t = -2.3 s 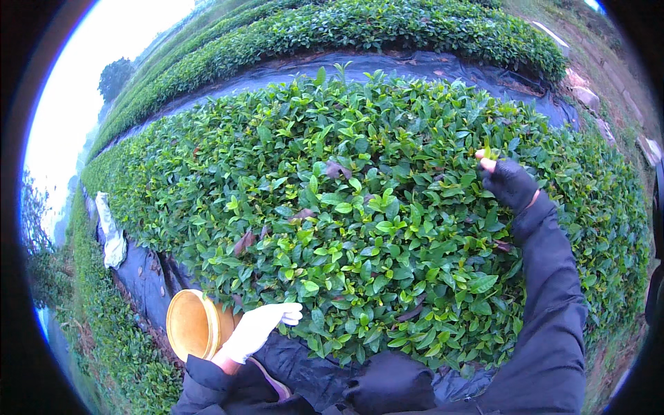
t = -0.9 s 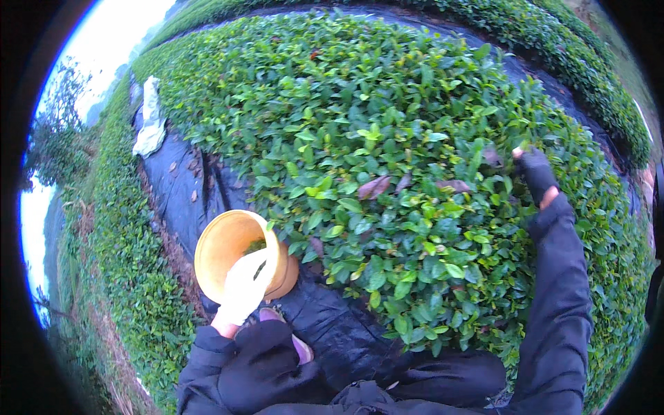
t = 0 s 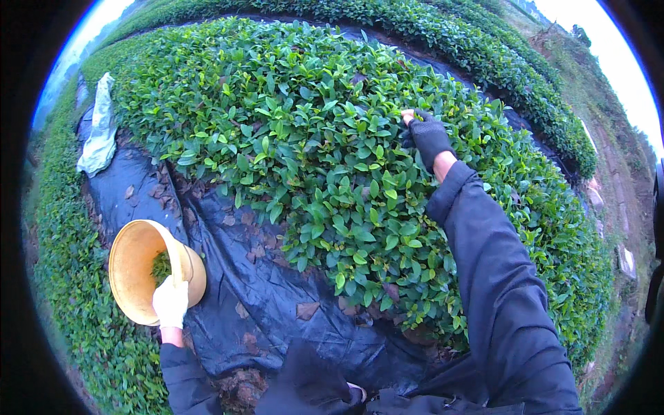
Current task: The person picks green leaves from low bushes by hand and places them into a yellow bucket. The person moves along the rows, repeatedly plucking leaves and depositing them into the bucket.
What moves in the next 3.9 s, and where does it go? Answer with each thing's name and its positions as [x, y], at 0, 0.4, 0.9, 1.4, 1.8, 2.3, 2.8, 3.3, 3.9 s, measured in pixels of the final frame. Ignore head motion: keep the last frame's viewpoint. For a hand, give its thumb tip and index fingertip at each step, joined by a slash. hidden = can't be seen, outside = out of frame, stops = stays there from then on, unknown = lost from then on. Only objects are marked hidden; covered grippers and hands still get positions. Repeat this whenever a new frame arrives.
bunch of green tea leaves: [413, 114] [395, 115] [407, 122] [410, 96] [395, 107] [392, 109] [365, 108] [354, 115] [343, 137]
left hand: [185, 284]/[178, 282] [176, 268]/[173, 270] [178, 269]/[176, 272] [159, 264]/[153, 254] [227, 328]/[225, 318] [260, 358]/[260, 350] [263, 359]/[264, 351] [270, 314]/[271, 306] [307, 269]/[313, 264]
right hand: [404, 116]/[403, 114] [387, 116]/[398, 112] [401, 128]/[408, 122] [402, 98]/[401, 98] [390, 114]/[397, 106] [387, 116]/[390, 117] [358, 114]/[359, 107] [353, 123]/[356, 116] [340, 145]/[340, 132]

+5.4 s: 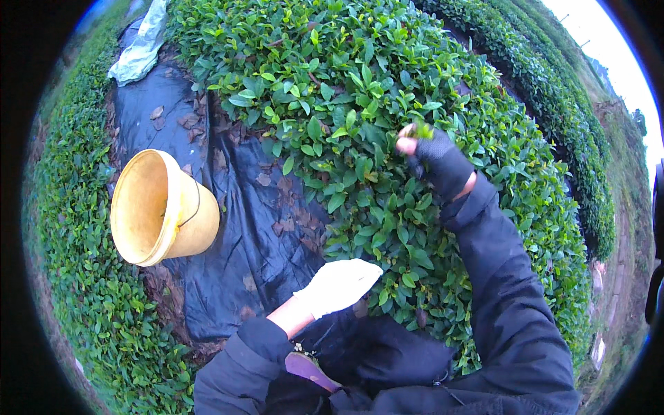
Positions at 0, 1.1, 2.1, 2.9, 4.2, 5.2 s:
bunch of green tea leaves: [420, 131] [435, 82] [351, 167] [364, 184] hidden hidden
green leaf sprig with thin stem: hidden hidden hidden [340, 228] [223, 392] [189, 413]
left hand: [373, 276]/[376, 272] [366, 286]/[368, 280] [335, 272]/[331, 273] [344, 236]/[339, 229] [226, 401]/[232, 394] outside/[189, 410]
right hand: [401, 145]/[399, 141] [419, 84]/[420, 85] [342, 183]/[343, 189] [351, 188]/[345, 198] [170, 332]/[171, 328] [122, 327]/[126, 324]

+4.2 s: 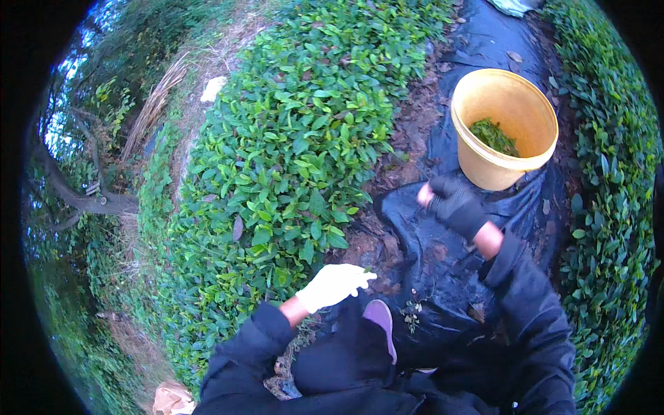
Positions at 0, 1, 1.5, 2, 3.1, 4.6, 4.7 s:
green leaf sprig with thin stem: [368, 272] [310, 240] [258, 258] hidden [302, 249] [295, 310] [296, 310]
left hand: [361, 280]/[369, 280] [305, 249]/[312, 239] [269, 264]/[272, 260] [334, 397]/[337, 399] [300, 255]/[301, 246] [295, 316]/[300, 309] [296, 317]/[301, 309]
right hand: [423, 197]/[422, 195] [362, 125]/[366, 128] [342, 74]/[342, 76] [325, 105]/[325, 101] [292, 140]/[293, 131] [239, 272]/[235, 270] [239, 272]/[236, 269]

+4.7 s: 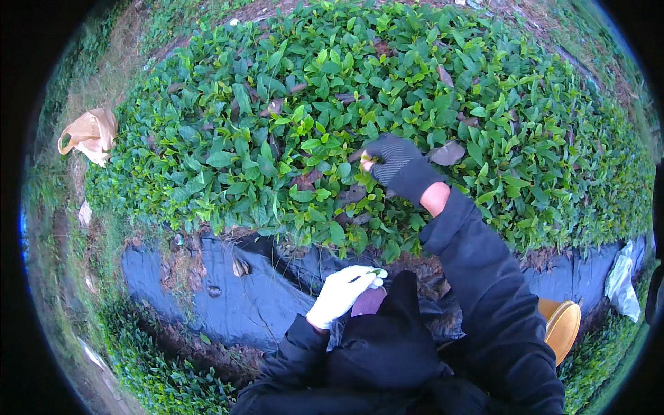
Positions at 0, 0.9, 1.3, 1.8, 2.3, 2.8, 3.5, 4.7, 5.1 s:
green leaf sprig with thin stem: [376, 272] [348, 250] [351, 251] [344, 188] [331, 221] [330, 233] [350, 272] [350, 269] [348, 260]
bunch of green tea leaves: [368, 159] [376, 174] [362, 160] [376, 182] [375, 151] [355, 152] hidden [367, 227] [345, 206]
left hand: [371, 278]/[378, 274] [345, 256]/[352, 248] [349, 255]/[356, 247] [348, 188]/[354, 187] [316, 219]/[333, 211] [321, 231]/[336, 226] [343, 272]/[353, 269] [340, 268]/[351, 265] [335, 259]/[345, 257]
right hand: [369, 162]/[368, 152] [364, 181]/[368, 170] [360, 165]/[362, 154] [364, 185]/[364, 181] [361, 160]/[361, 154] [348, 158]/[349, 153] [334, 183]/[327, 166] [358, 238]/[354, 235] [343, 207]/[342, 194]

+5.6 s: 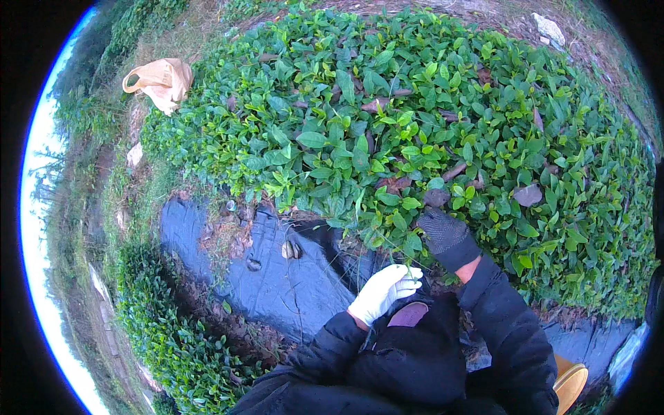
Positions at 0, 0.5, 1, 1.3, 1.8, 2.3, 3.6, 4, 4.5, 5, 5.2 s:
green leaf sprig with thin stem: [409, 272] [405, 221] [371, 207] [369, 210] [388, 239] [388, 249] [423, 277] [446, 286] [449, 288] stops
bunch of green tea leaves: [434, 223] [446, 228] [420, 205] [442, 208] [483, 213] [464, 195] [508, 293] [523, 258] [514, 248] [500, 289] [493, 293]
left hand: [400, 270]/[413, 270] [396, 222]/[407, 218] [361, 206]/[368, 199] [360, 208]/[369, 200] [374, 229]/[387, 227] [375, 241]/[383, 240] [410, 266]/[418, 268] [437, 274]/[445, 276] [441, 276]/[448, 278] stops
right hand: [431, 233]/[423, 225] [437, 236]/[436, 236] [419, 208]/[421, 198] [415, 211]/[413, 198] [464, 220]/[468, 221] [463, 201]/[464, 183] [497, 300]/[491, 296] [517, 262]/[521, 249] [509, 251]/[516, 239] [494, 300]/[490, 280] [489, 305]/[486, 286]

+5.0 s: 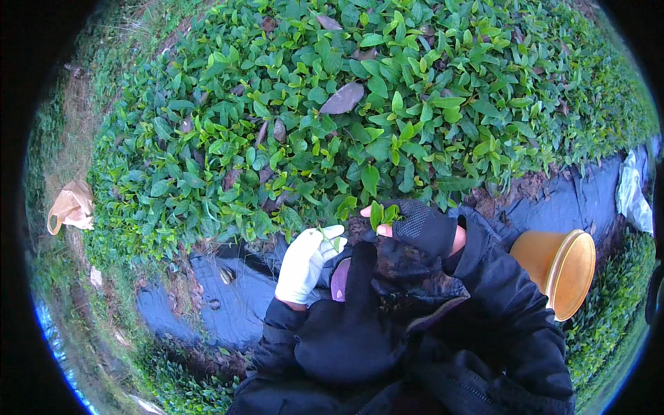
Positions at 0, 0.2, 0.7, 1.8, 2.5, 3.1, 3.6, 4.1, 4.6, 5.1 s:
green leaf sprig with thin stem: [333, 241] [333, 241] [332, 241] [358, 228] [283, 205] [317, 217] [304, 226] [313, 288] [317, 275] [329, 250]
bunch of green tea leaves: [383, 215] [382, 221] [353, 210] [447, 209] [418, 176] [373, 227] [369, 228] [364, 229] [360, 230] [421, 164]
left hand: [312, 234]/[325, 231] [314, 234]/[326, 232] [312, 235]/[325, 232] [344, 218]/[354, 212] [272, 202]/[284, 192] [311, 215]/[312, 216] [295, 224]/[303, 223] [308, 282]/[314, 283] [311, 272]/[318, 270] [319, 246]/[328, 240]
right hand: [380, 230]/[367, 211] [382, 237]/[370, 218] [346, 214]/[351, 198] [444, 218]/[429, 201] [414, 178]/[415, 166] [366, 235]/[367, 240] [335, 215]/[330, 221] [348, 230]/[351, 221] [351, 239]/[353, 231] [401, 172]/[409, 156]

